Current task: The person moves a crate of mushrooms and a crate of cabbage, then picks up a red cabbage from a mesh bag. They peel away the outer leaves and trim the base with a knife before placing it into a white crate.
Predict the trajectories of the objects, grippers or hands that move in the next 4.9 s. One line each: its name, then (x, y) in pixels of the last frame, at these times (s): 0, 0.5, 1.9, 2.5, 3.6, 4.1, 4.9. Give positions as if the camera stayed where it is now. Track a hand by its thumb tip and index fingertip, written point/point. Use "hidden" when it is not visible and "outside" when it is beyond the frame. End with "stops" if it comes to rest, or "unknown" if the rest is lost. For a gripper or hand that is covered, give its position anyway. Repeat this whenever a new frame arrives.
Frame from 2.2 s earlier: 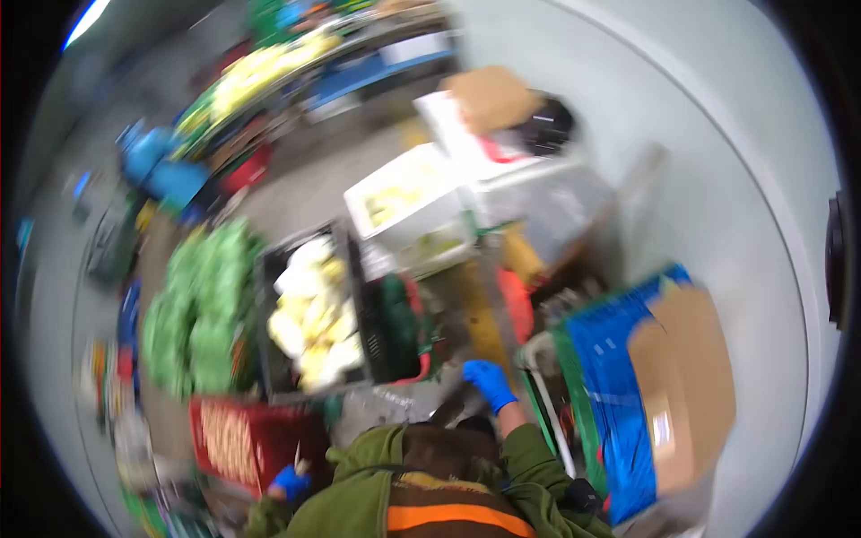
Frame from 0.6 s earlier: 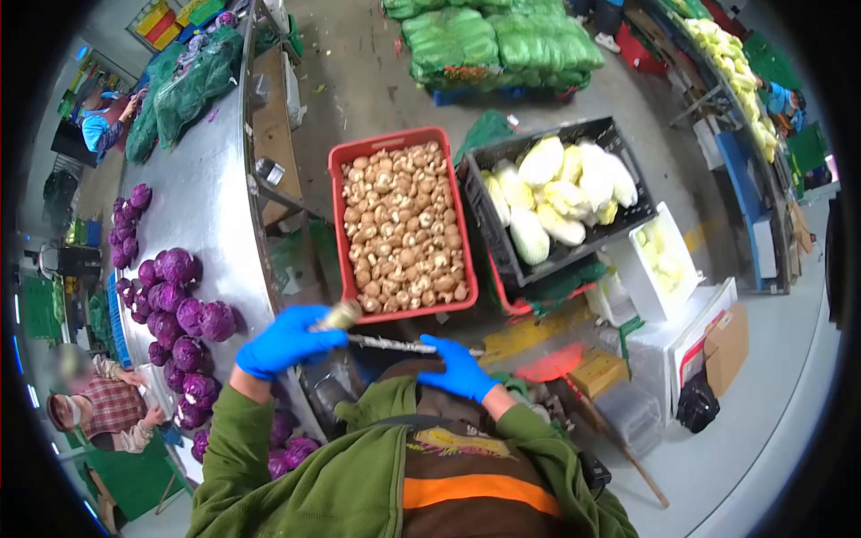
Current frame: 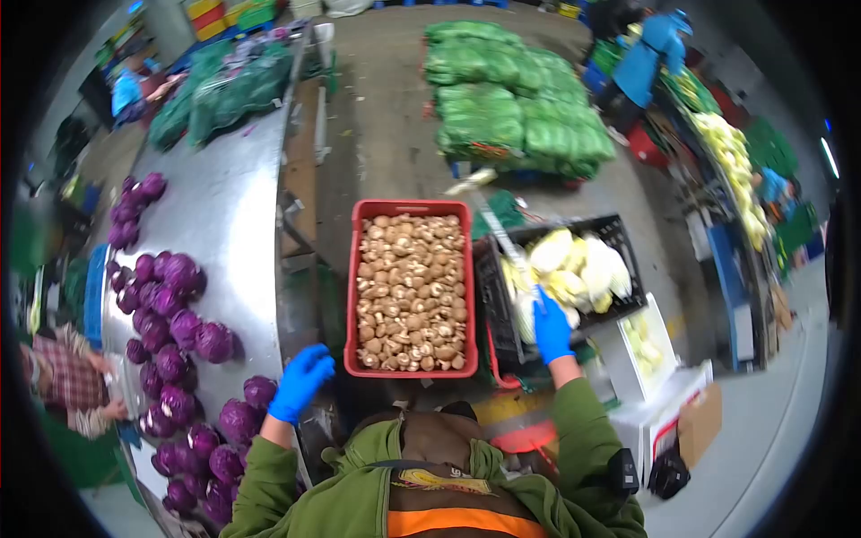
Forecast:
long thin stick with a pale crosspiece: (506, 245) (533, 216) (360, 254) (360, 254) hidden hidden hidden
left hand: (327, 363)/(325, 349) (364, 458)/(350, 450) (281, 337)/(263, 319) (289, 339)/(270, 321) (278, 317)/(279, 322) (240, 196)/(245, 209) (285, 114)/(285, 125)
right hand: (532, 303)/(535, 287) (551, 269)/(551, 249) (390, 383)/(399, 374) (363, 320)/(372, 321) (329, 182)/(335, 187) (299, 162)/(300, 167) (305, 107)/(306, 113)

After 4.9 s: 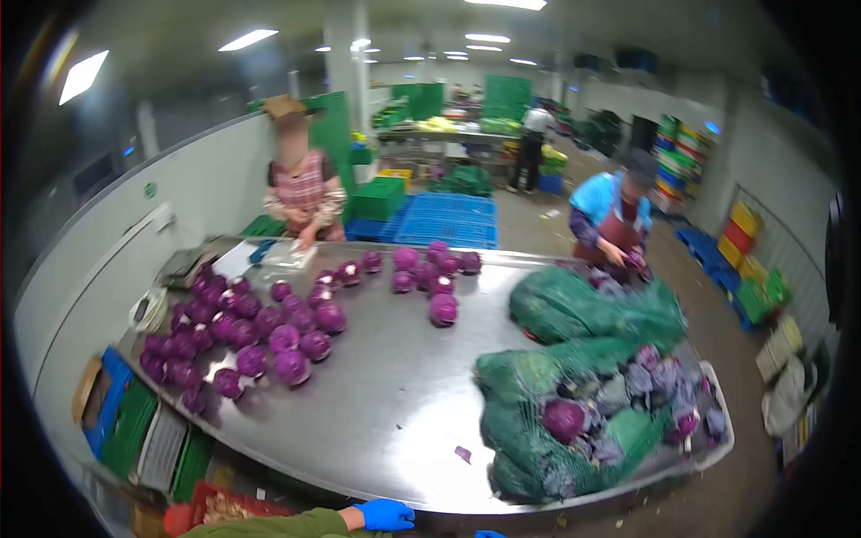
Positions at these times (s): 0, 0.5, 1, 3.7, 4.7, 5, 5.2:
left hand: (414, 525)/(409, 520) (372, 503)/(364, 496) (373, 497)/(362, 487) unknown
right hand: (475, 536)/(475, 532) (449, 520)/(450, 516) (455, 510)/(460, 511) unknown

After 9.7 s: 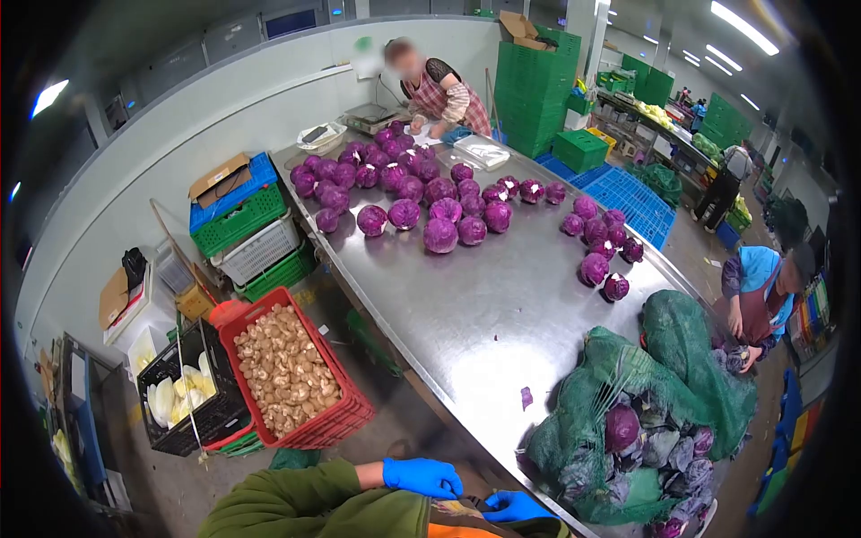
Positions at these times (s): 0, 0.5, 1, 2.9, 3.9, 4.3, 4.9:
red cabbage: (669, 527) (669, 527) (669, 527) (669, 527) (681, 525) (695, 521) (693, 526)
left hand: (451, 499)/(456, 492) (448, 495)/(454, 489) (443, 494)/(449, 489) outside (686, 523)/(672, 510) (690, 530)/(693, 503) (692, 534)/(689, 510)
right hand: (480, 517)/(483, 510) (468, 511)/(484, 499) (469, 511)/(479, 515) (677, 536)/(683, 530) outside/(691, 536) (693, 534)/(691, 531) (690, 537)/(696, 528)

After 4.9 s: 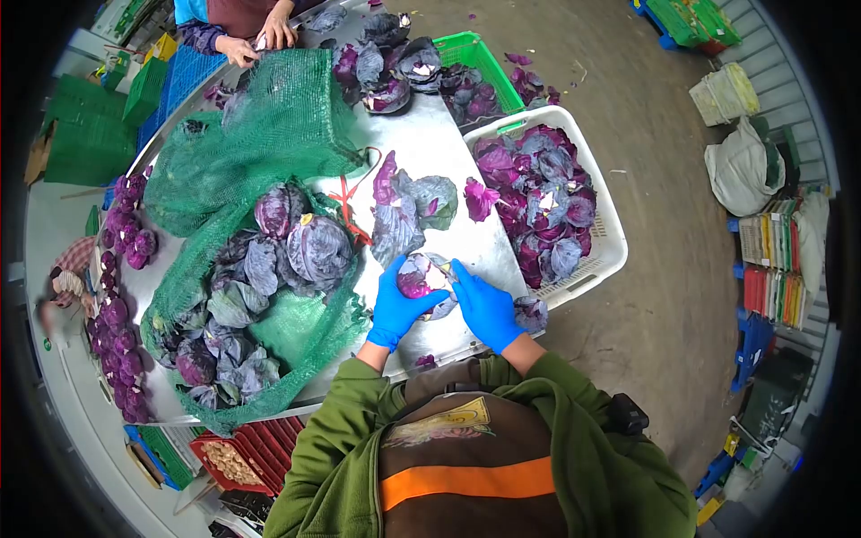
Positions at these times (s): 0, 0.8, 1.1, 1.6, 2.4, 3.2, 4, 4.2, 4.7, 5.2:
small knife: (445, 273) (453, 267) (447, 236) (435, 243) (413, 256) (432, 269) (443, 268) (441, 280) stops
red cabbage: (425, 285) (424, 291) (420, 301) (414, 284) (410, 281) (401, 288) (419, 296) (424, 293) (427, 288) (430, 286)
grey-purple cabbage leaf: hidden hidden hidden hidden hidden (423, 269) (448, 251) stops
left hand: (442, 296)/(402, 260) (436, 309)/(399, 265) (433, 303)/(395, 270) (426, 305)/(380, 271) (435, 296)/(390, 255) (416, 315)/(373, 278) (432, 332)/(401, 274) (446, 318)/(397, 272) (447, 313)/(402, 266) (452, 305)/(407, 256)
right hand: (456, 290)/(457, 263) (446, 270)/(449, 262) (450, 248)/(458, 242) (470, 276)/(465, 256) (430, 272)/(430, 245) (419, 282)/(431, 272) (435, 296)/(438, 267) (440, 295)/(448, 276) (451, 279)/(450, 265) (453, 298)/(460, 273)

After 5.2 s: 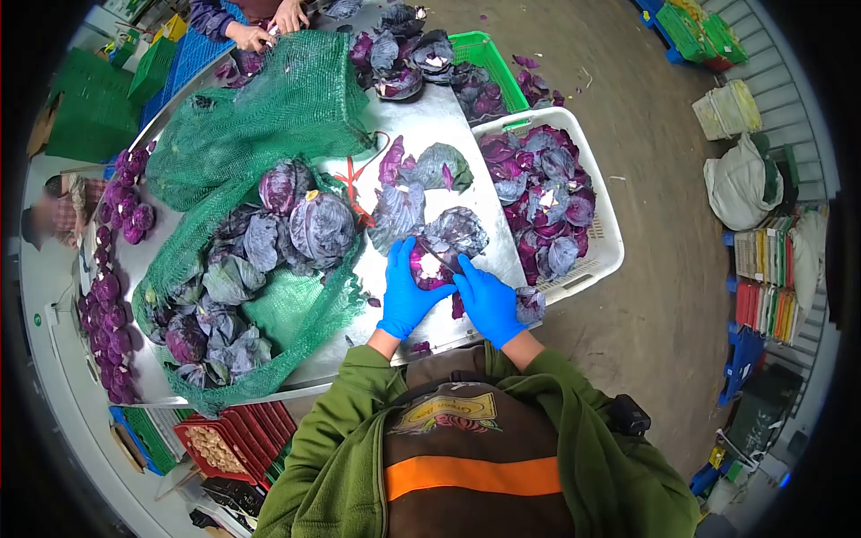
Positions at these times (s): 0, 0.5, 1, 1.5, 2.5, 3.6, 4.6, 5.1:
small knife: (440, 258) (433, 250) (439, 241) (445, 233) (463, 263) (442, 253) (438, 259) (458, 246)
red cabbage: (432, 268) (431, 267) (433, 270) (418, 267) (437, 285) (434, 299) (407, 285) (420, 287)
bright purple cabbage leaf: hidden hidden hidden hidden hidden hidden (467, 262) (482, 254)
left hand: (453, 289)/(410, 237) (454, 288)/(409, 240) (446, 298)/(409, 243) (437, 269)/(396, 248) (451, 303)/(423, 254) (440, 333)/(424, 268) (413, 289)/(383, 269) (409, 285)/(411, 289)
right hand: (454, 281)/(462, 258) (444, 268)/(453, 241) (447, 254)/(457, 242) (441, 269)/(448, 254) (453, 291)/(454, 271) (442, 285)/(447, 277) (436, 275)/(441, 272) (448, 281)/(450, 264)

